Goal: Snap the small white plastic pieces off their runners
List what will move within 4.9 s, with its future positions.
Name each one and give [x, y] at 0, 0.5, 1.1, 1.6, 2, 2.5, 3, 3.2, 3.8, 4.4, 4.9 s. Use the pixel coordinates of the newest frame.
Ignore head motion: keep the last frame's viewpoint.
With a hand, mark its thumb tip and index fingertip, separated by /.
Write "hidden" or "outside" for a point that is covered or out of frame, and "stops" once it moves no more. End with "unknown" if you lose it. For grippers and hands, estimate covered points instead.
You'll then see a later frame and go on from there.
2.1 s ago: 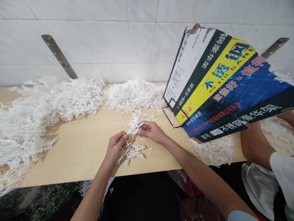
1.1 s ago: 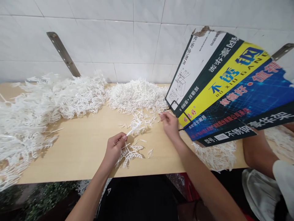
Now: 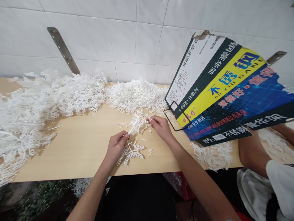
white branched plastic runner with small pieces: [132, 140] [132, 140] [131, 139] [133, 143] [131, 141] [133, 141] [133, 144] [133, 141] [134, 141] [137, 144] [136, 146]
left hand: [128, 134]/[128, 141] [129, 134]/[128, 140] [133, 134]/[131, 137] [133, 137]/[131, 144] [131, 133]/[131, 139] [133, 135]/[134, 138] [133, 136]/[133, 142] [133, 134]/[134, 136] [133, 134]/[133, 140] [135, 138]/[135, 144] [133, 137]/[132, 146]
right hand: [150, 119]/[147, 122] [153, 125]/[155, 129] [140, 132]/[142, 137] [137, 135]/[137, 140] [142, 127]/[139, 126] [135, 136]/[133, 135] [146, 127]/[145, 132] [147, 142]/[145, 143] [179, 160]/[175, 158] [146, 118]/[145, 124] [150, 117]/[143, 110]

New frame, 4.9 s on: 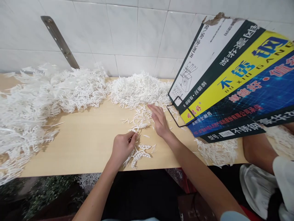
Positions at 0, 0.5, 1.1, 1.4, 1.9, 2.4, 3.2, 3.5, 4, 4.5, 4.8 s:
white branched plastic runner with small pieces: [139, 142] [139, 143] [138, 144] [138, 144] [137, 139] [137, 136] [138, 140] [134, 147] [134, 141] [134, 139] [137, 141]
left hand: [136, 134]/[135, 142] [137, 135]/[135, 144] [137, 135]/[133, 144] [137, 134]/[135, 143] [134, 129]/[134, 137] [138, 131]/[137, 129] [138, 135]/[130, 142] [138, 140]/[130, 147] [137, 132]/[134, 141] [137, 132]/[134, 138] [140, 134]/[135, 143]
right hand: [153, 113]/[146, 106] [143, 122]/[143, 126] [153, 111]/[150, 114] [155, 114]/[149, 111] [152, 112]/[148, 114] [136, 129]/[136, 127] [137, 132]/[137, 133] [147, 119]/[146, 120] [134, 133]/[135, 134] [140, 126]/[135, 121] [136, 135]/[137, 135]

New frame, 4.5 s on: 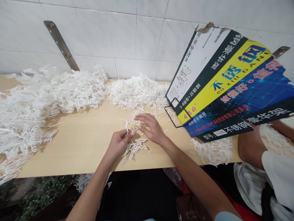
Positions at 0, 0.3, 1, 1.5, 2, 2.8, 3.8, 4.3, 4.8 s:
white branched plastic runner with small pieces: [133, 139] [136, 141] [138, 140] [140, 141] [140, 149] [126, 145] [120, 158] [116, 160] [167, 195]
left hand: [135, 132]/[132, 139] [139, 134]/[133, 143] [132, 134]/[136, 130] [132, 137]/[138, 131] [132, 140]/[138, 142] [120, 137]/[120, 132] unknown
right hand: [139, 126]/[134, 121] [134, 135]/[135, 135] [177, 179]/[171, 175] [144, 141]/[143, 130] [166, 104]/[164, 111] [133, 146]/[134, 135] [118, 167]/[119, 147] [132, 188]/[109, 166] [196, 172]/[178, 167]

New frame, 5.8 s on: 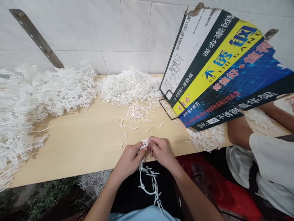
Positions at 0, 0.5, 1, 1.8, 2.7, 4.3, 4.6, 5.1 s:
white branched plastic runner with small pieces: [148, 172] [142, 171] [142, 173] [142, 169] [143, 164] [141, 156] [144, 153] [142, 160]
left hand: [147, 147]/[148, 156] [142, 143]/[139, 152] [143, 144]/[139, 155] [144, 142]/[145, 151] [146, 140]/[146, 146] [136, 136]/[142, 129] [146, 146]/[145, 134] [145, 142]/[144, 149]
right hand: [148, 139]/[149, 150] [144, 135]/[145, 144] [156, 127]/[153, 131] [148, 132]/[143, 127] [145, 132]/[152, 144] [143, 137]/[143, 137] [150, 129]/[150, 133] [156, 123]/[154, 129]

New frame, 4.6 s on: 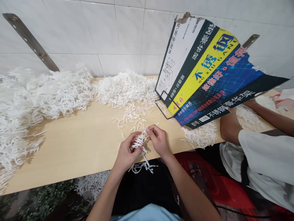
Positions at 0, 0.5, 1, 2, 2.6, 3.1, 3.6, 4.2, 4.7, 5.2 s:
white branched plastic runner with small pieces: [141, 152] [139, 160] [140, 159] [140, 159] [140, 160] [142, 159] [141, 159] [140, 158] [140, 158] [139, 149]
left hand: [142, 145]/[142, 134] [142, 142]/[141, 148] [143, 143]/[142, 148] [141, 139]/[143, 141] [143, 140]/[142, 147] [144, 143]/[144, 150] [142, 139]/[143, 145] [142, 139]/[142, 144] [142, 140]/[142, 145] [139, 138]/[136, 135]
right hand: [146, 129]/[146, 133] [152, 123]/[150, 128] [144, 129]/[145, 137] [142, 130]/[144, 136] [151, 125]/[148, 128] [145, 127]/[144, 132] [141, 132]/[142, 137] [144, 127]/[141, 122] [140, 137]/[139, 139] [145, 129]/[145, 134]

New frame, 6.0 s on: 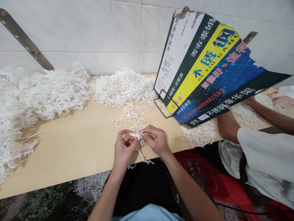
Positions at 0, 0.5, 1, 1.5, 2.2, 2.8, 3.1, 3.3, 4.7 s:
white branched plastic runner with small pieces: [139, 149] [138, 151] [139, 160] [139, 158] [141, 157] [141, 156] [139, 159] [138, 157] [141, 158]
left hand: [140, 137]/[130, 132] [138, 137]/[139, 143] [137, 139]/[134, 150] [139, 138]/[138, 147] [141, 139]/[139, 149] [141, 139]/[138, 148] [138, 138]/[136, 148] [136, 135]/[133, 146] [140, 138]/[138, 148]
right hand: [141, 133]/[140, 134] [140, 134]/[141, 137] [152, 122]/[149, 126] [137, 139]/[138, 141] [143, 130]/[147, 141] [143, 130]/[148, 140] [146, 126]/[145, 130] [144, 132]/[140, 124] [139, 134]/[139, 137]

